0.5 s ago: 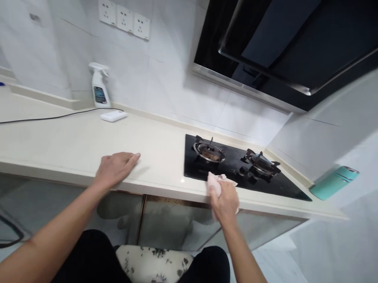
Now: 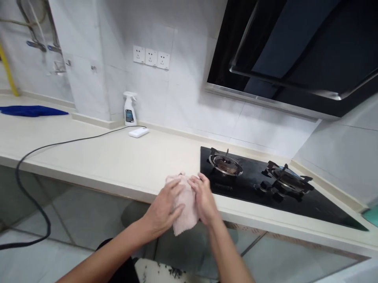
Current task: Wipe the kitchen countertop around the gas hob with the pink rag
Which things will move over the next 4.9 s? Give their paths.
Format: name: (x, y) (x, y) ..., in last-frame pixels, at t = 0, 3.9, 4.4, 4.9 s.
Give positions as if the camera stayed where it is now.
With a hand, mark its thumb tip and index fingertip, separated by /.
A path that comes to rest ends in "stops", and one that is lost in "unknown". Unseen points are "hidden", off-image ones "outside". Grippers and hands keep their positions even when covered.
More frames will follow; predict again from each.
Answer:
pink rag: (184, 204) (137, 167) (156, 149) (195, 150)
left hand: (178, 203)/(183, 185) (130, 171)/(130, 163) (160, 147)/(154, 144) (198, 152)/(197, 148)

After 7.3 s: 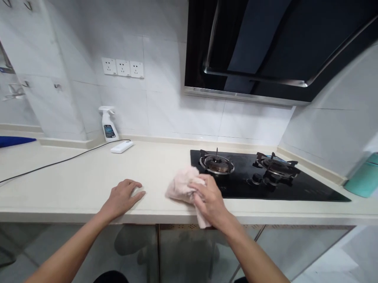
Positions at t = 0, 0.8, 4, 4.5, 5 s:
pink rag: (188, 191) (246, 184) (250, 169) (244, 171) (231, 185)
right hand: (196, 195)/(187, 187) (251, 184)/(250, 177) (248, 168)/(251, 167) (243, 174)/(239, 174) (234, 187)/(230, 185)

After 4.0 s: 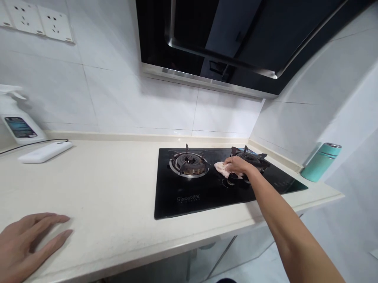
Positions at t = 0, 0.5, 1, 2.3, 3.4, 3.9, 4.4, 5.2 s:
pink rag: (225, 169) (219, 174) (205, 197) (300, 226) (124, 254) (102, 268) (153, 246) (80, 272)
right hand: (224, 168)/(226, 166) (218, 178)/(214, 178) (208, 201)/(203, 197) (295, 223)/(300, 217) (90, 261)/(104, 242) (164, 203)/(161, 196) (188, 211)/(191, 199) (189, 214)/(192, 200)

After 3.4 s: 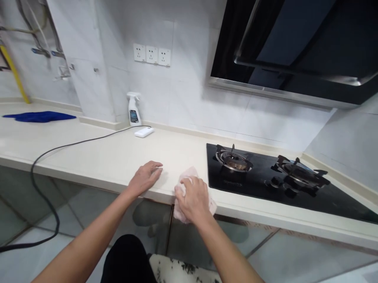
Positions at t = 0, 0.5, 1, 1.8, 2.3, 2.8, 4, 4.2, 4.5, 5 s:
pink rag: (192, 193) (184, 193) (208, 198) (170, 193) (146, 190) (213, 208) (117, 182) (146, 191) (216, 206) (230, 226)
left hand: (161, 169)/(162, 167) (186, 193)/(181, 179) (221, 205)/(213, 183) unknown
right hand: (177, 188)/(181, 184) (220, 171)/(215, 170) (230, 189)/(232, 184) (231, 192)/(232, 185) (229, 191)/(232, 185) (232, 193)/(234, 187) (229, 189)/(229, 186) (229, 188)/(228, 186) (247, 181)/(237, 182) (241, 218)/(249, 200)

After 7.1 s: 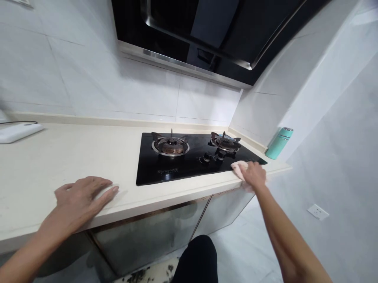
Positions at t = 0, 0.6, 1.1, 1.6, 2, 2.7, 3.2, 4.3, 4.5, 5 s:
pink rag: (243, 171) (166, 194) (171, 177) (137, 183) (142, 164) (165, 136) (151, 134) (144, 134) (135, 134) (80, 134)
left hand: (111, 187)/(111, 186) (109, 189)/(109, 189) (111, 192)/(110, 189) (132, 187)/(132, 172) (138, 169)/(145, 163) (166, 135)/(168, 134) (150, 134)/(153, 135) (147, 132)/(146, 129) (140, 132)/(138, 129) (88, 131)/(82, 129)
right hand: (240, 164)/(246, 166) (157, 183)/(163, 179) (163, 162)/(168, 162) (142, 147)/(138, 148) (189, 131)/(187, 131) (192, 135)/(189, 132) (194, 135)/(192, 135) (184, 140)/(184, 140) unknown

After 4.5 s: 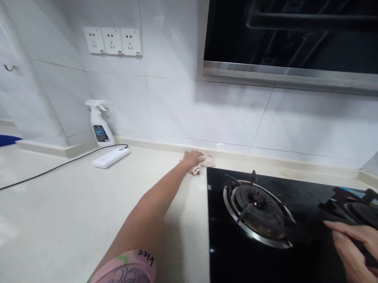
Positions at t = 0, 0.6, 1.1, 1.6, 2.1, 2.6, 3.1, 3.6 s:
pink rag: (200, 162) (153, 157) (198, 180) outside (196, 212) (167, 162) (138, 169) (61, 278)
left hand: (205, 161)/(203, 156) (160, 155)/(156, 151) (205, 179)/(205, 174) outside (202, 203)/(204, 194) (167, 156)/(167, 154) (139, 164)/(138, 163) (64, 269)/(84, 235)

